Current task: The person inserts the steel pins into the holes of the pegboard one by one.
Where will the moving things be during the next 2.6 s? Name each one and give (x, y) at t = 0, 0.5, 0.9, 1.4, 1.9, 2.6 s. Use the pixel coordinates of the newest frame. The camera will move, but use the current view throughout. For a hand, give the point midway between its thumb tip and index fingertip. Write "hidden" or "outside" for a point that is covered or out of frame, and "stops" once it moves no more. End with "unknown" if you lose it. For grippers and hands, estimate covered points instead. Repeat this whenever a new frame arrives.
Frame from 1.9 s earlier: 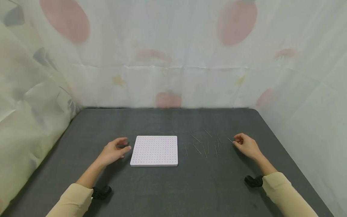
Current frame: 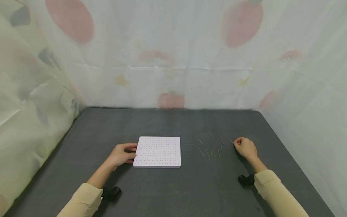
thin steel pin: (233, 142) (232, 141) (229, 137) (219, 133) (206, 132) (188, 131)
right hand: (232, 144) (232, 144) (228, 138) (218, 133) (203, 132) (185, 132)

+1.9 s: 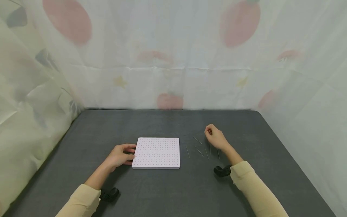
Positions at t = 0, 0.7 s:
thin steel pin: (205, 132) (187, 132)
right hand: (202, 132) (184, 133)

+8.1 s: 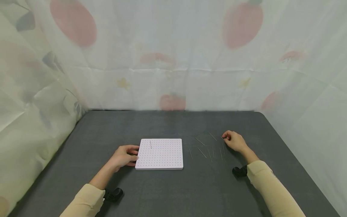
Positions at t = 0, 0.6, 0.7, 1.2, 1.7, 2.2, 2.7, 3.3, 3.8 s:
thin steel pin: (223, 141) (223, 140) (223, 139) (223, 138) (223, 139) (223, 138) (220, 133) (210, 129) hidden
right hand: (221, 139) (221, 139) (221, 140) (222, 140) (222, 140) (223, 140) (219, 134) (208, 131) unknown

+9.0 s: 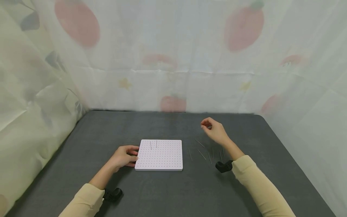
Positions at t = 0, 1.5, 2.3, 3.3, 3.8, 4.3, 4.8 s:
thin steel pin: (213, 138) (213, 138) (211, 136) (209, 136) (209, 136) (206, 133) (200, 129)
right hand: (198, 126) (209, 137) (209, 137) (209, 137) (208, 137) (205, 134) (197, 130)

